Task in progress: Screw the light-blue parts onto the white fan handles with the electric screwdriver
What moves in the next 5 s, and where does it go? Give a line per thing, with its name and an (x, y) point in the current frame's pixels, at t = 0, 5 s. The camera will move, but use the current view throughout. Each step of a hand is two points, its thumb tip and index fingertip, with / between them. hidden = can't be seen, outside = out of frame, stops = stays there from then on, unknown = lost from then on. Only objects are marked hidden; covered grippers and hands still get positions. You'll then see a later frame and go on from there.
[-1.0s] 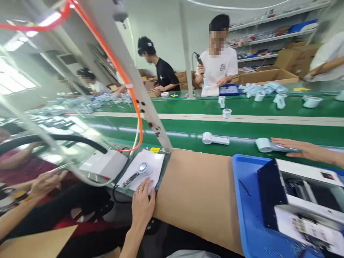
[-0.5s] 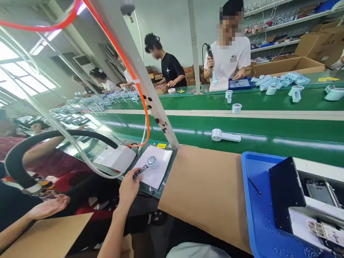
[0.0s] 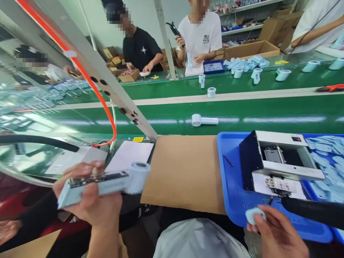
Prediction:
white fan handle with exposed circuitry: (105, 184) (226, 187)
light-blue end cap: (255, 215) (244, 192)
left hand: (100, 176)/(92, 177) (258, 209)/(247, 185)

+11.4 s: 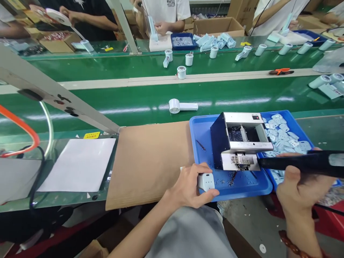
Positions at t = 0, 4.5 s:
black electric screwdriver: (306, 163) (305, 198)
right hand: (288, 164)/(313, 150) outside

